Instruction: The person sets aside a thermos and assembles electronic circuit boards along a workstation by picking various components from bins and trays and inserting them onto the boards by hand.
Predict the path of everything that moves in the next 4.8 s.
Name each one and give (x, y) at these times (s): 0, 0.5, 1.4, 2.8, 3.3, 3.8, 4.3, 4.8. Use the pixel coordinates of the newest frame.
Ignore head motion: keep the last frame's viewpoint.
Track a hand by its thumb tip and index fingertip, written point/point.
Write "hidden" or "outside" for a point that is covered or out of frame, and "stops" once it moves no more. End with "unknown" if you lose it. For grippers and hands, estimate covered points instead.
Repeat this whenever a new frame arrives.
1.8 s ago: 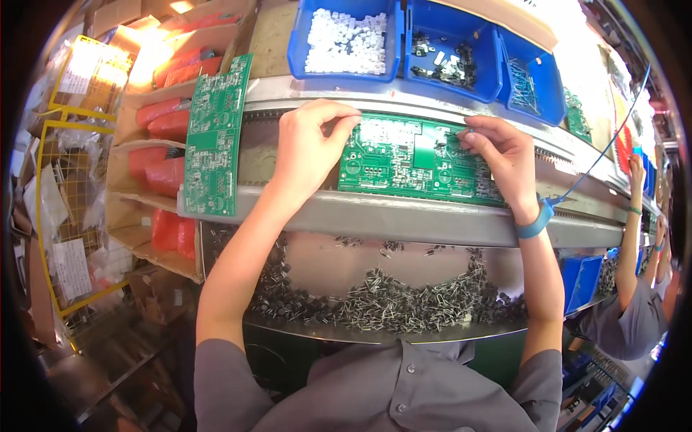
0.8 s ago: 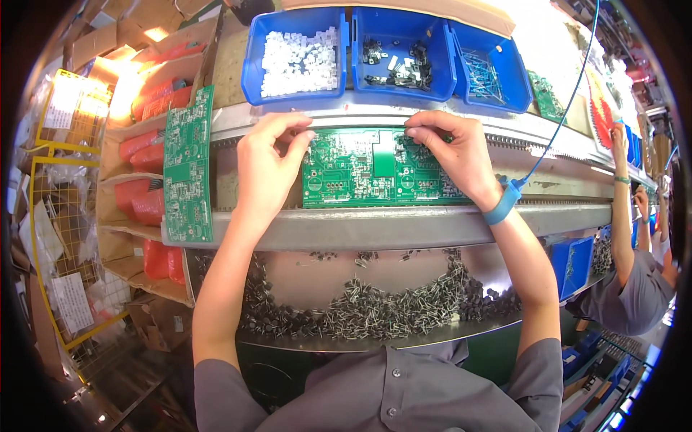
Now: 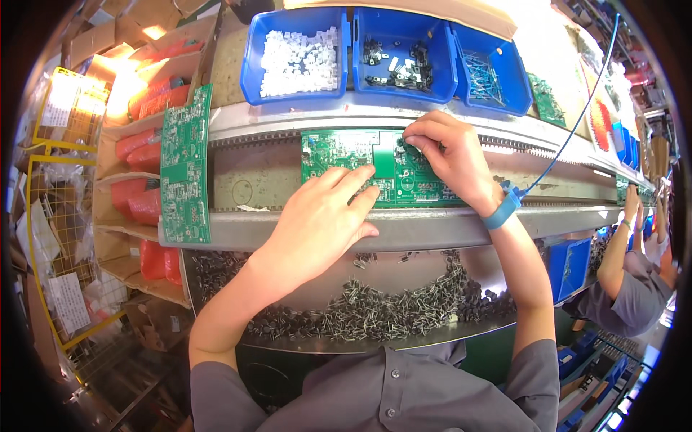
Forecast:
left hand: (369, 230)/(372, 191) (366, 231)/(369, 193) outside outside (377, 175)/(376, 170) (375, 174)/(374, 172) (386, 180)/(382, 177) (376, 286)/(384, 274)
right hand: (413, 139)/(408, 133) (430, 95)/(419, 79) outside (471, 182)/(476, 182) (435, 257)/(443, 246) (398, 306)/(391, 296) (396, 313)/(391, 305) (410, 290)/(411, 281)

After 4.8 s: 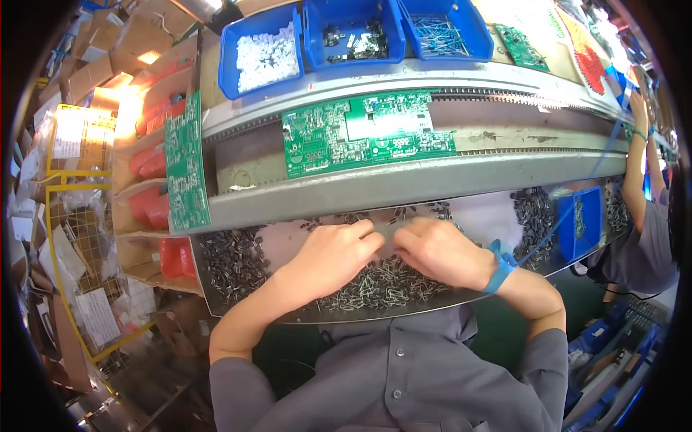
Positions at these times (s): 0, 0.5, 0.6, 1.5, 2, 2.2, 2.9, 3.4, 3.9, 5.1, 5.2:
left hand: (369, 254)/(374, 240) (375, 256)/(373, 248) (379, 257)/(376, 248) (384, 255)/(389, 248) (382, 259)/(391, 247) (385, 253)/(391, 245) (301, 140)/(307, 122) (302, 138)/(310, 119) (339, 181)/(347, 163) (397, 251)/(400, 243) (400, 253)/(405, 243)
right hand: (405, 255)/(403, 246) (412, 250)/(398, 239) (411, 252)/(399, 241) (410, 119)/(401, 114) (407, 122)/(398, 115) (405, 120)/(399, 112) (405, 250)/(404, 244) (406, 252)/(398, 244) (417, 221)/(403, 215) (406, 120)/(395, 114) (405, 123)/(395, 115)

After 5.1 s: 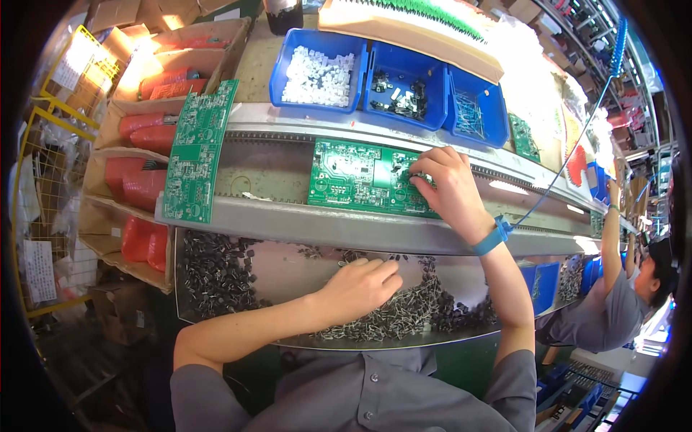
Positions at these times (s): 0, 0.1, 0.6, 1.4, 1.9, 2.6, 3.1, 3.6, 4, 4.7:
left hand: (380, 290)/(386, 284) (384, 293)/(392, 285) (363, 241)/(376, 235) (325, 171)/(341, 157) (325, 169)/(339, 160) (266, 309)/(271, 296) (266, 316)/(269, 308) (272, 318)/(277, 309) (270, 318)/(271, 311) (268, 310)/(271, 301)
right hand: (420, 178)/(414, 171) (418, 181)/(413, 171) (466, 289)/(467, 277) (457, 316)/(460, 311) (474, 306)/(476, 299) (445, 208)/(442, 197) (445, 208)/(442, 200) (447, 207)/(443, 201) (450, 211)/(443, 203) (442, 219)/(436, 206)

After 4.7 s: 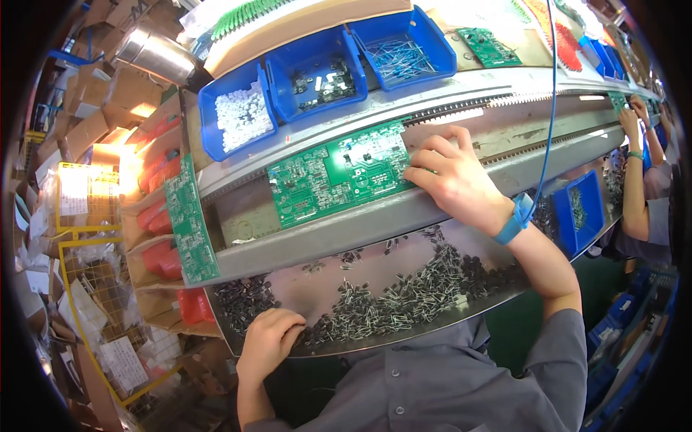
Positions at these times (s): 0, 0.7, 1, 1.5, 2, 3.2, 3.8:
left hand: (300, 328)/(298, 320) (325, 198)/(330, 188) (326, 199)/(331, 189) (329, 203)/(334, 193) (298, 274)/(297, 268) (266, 192)/(269, 183) (311, 201)/(315, 195)
right hand: (428, 183)/(412, 173) (407, 206)/(395, 190) (407, 208)/(395, 192) (408, 208)/(394, 191) (432, 196)/(416, 180) (574, 211)/(574, 205) (581, 218)/(586, 219)

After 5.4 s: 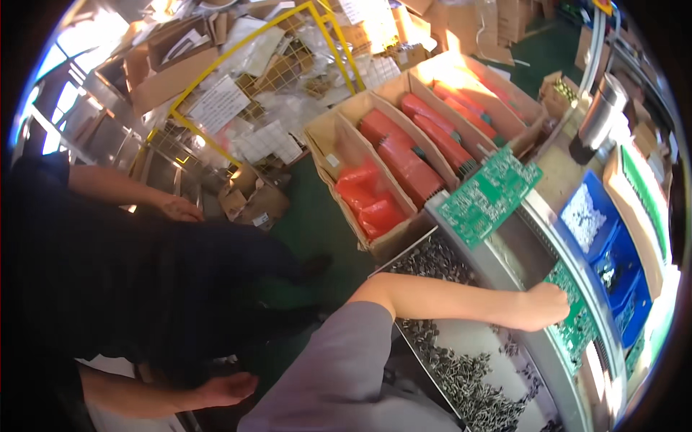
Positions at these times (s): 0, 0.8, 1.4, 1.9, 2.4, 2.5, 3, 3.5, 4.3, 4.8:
left hand: (539, 318)/(541, 314) (524, 297)/(536, 287) (519, 302)/(529, 289) (518, 302)/(530, 289) (514, 317)/(520, 301) (514, 317)/(520, 301) (515, 314)/(524, 297) (512, 315)/(522, 299) (513, 314)/(524, 298) (515, 310)/(523, 297)
right hand: outside outside (541, 426)/(547, 421) (535, 425)/(540, 422) (539, 430)/(544, 427) (542, 431)/(549, 426) (570, 359)/(573, 353) (566, 359)/(568, 354) (564, 364)/(570, 349) (568, 356)/(573, 349)

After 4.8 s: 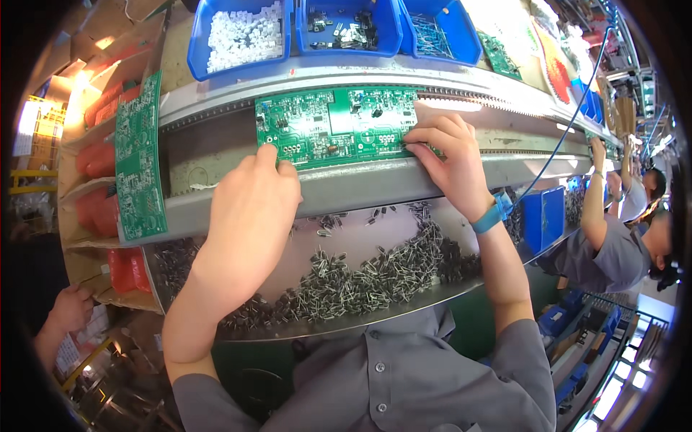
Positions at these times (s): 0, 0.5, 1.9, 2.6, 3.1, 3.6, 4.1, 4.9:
green circuit board: (339, 126) (339, 126) (496, 121) (560, 138) stops
green circuit board: (138, 160) (138, 160) (124, 135) (330, 130) (324, 127) (332, 129) stops
left hand: (287, 199)/(277, 180) (292, 200)/(280, 181) (139, 160)/(106, 145) (286, 179)/(308, 120) (278, 169)/(276, 137) (301, 180)/(292, 142) (310, 185)/(301, 145) (309, 187)/(298, 145)
right hand: (416, 148)/(410, 139) (416, 149)/(410, 144) (448, 135)/(446, 138) (477, 132)/(477, 128) (485, 134)/(484, 130) (325, 61)/(303, 42) (243, 53)/(249, 55) (257, 56)/(257, 52)

